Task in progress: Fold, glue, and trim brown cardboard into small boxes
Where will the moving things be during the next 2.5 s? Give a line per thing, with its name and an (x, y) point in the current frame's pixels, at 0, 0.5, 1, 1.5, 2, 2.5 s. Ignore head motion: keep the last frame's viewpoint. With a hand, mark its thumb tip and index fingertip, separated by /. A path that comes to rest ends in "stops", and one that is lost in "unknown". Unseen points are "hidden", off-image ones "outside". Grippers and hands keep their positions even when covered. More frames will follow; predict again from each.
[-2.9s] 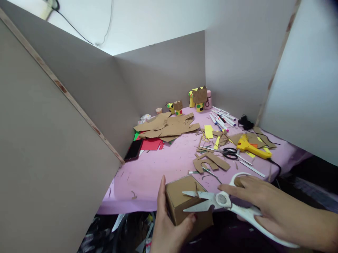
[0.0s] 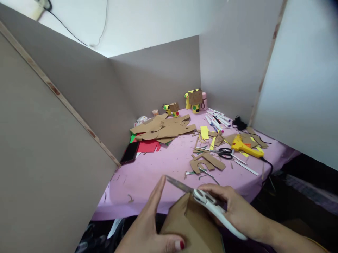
small brown cardboard box: (191, 226) (184, 228) (187, 235) (189, 240) (188, 243) (193, 246)
white-handled scissors: (200, 196) (221, 199) (226, 217) (227, 220) (230, 224) (237, 227)
left hand: (183, 242)/(164, 181) (175, 252)/(169, 200) unknown
right hand: (208, 217)/(192, 197) (228, 224)/(214, 194) (242, 245)/(221, 208) (242, 247)/(221, 211) (245, 252)/(224, 219) (257, 239)/(231, 213)

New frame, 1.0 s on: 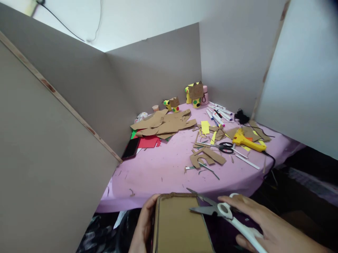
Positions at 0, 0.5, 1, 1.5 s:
small brown cardboard box: (185, 228) (187, 233) (187, 235) (190, 238)
white-handled scissors: (224, 210) (226, 214) (229, 218) (235, 220)
right hand: (240, 237)/(220, 202) (240, 240)/(220, 205) (243, 244)/(222, 212) (255, 231)/(230, 207)

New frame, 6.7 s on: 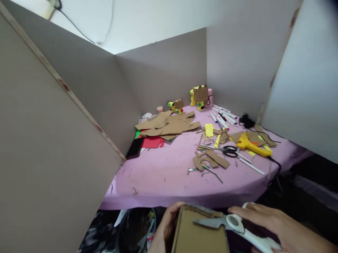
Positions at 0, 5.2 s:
white-handled scissors: (234, 223) (243, 215)
right hand: (262, 249)/(232, 212) (275, 231)/(238, 202)

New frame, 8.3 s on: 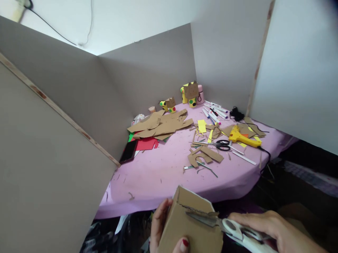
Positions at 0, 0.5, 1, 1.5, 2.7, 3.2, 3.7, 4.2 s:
small brown cardboard box: hidden (186, 211) (183, 198) (160, 175) (153, 163) stops
white-handled scissors: (231, 228) (222, 210) (214, 196) (207, 151) (213, 173) (219, 175) (218, 169) (211, 165)

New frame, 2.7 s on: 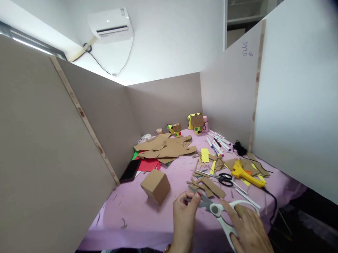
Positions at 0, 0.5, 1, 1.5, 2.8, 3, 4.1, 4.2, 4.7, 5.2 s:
white-handled scissors: (215, 209) (223, 214) (221, 206) (214, 200) (233, 194) (244, 191) (246, 194) (247, 196) (244, 194) (243, 196)
left hand: (199, 193)/(197, 202) (201, 199)/(202, 206) (200, 192)/(202, 201) (194, 189)/(197, 195) (186, 183)/(192, 183) (188, 194)/(190, 182) (218, 189)/(210, 173) (203, 186)/(199, 171) (200, 180)/(198, 173) unknown
right hand: (237, 225)/(224, 202) (242, 225)/(229, 206) (243, 217)/(227, 198) (236, 213)/(220, 193) (248, 207)/(240, 190) (255, 206)/(250, 187) (261, 214)/(250, 192) (261, 214)/(251, 192) (258, 214)/(247, 192) (258, 214)/(247, 192)

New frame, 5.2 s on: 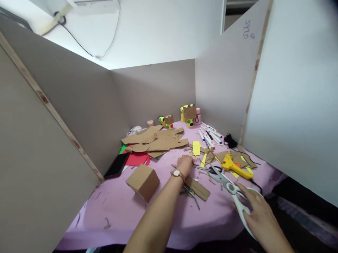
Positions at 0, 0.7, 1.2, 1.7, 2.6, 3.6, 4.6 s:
small brown cardboard box: (143, 183) (143, 183) (143, 183) (143, 183) (140, 184) (182, 237) (187, 230)
white-handled scissors: (231, 188) (229, 188) (240, 186) (228, 186) (225, 197) (207, 214) (213, 236)
bunch of brown cardboard scraps: (194, 187) (196, 189) (184, 155) (84, 250) hidden hidden hidden
right hand: (244, 205)/(235, 185) (243, 208)/(232, 187) (241, 196)/(241, 181) (231, 199)/(230, 183) (223, 212)/(226, 194) outside/(204, 206) (202, 252)/(207, 220)

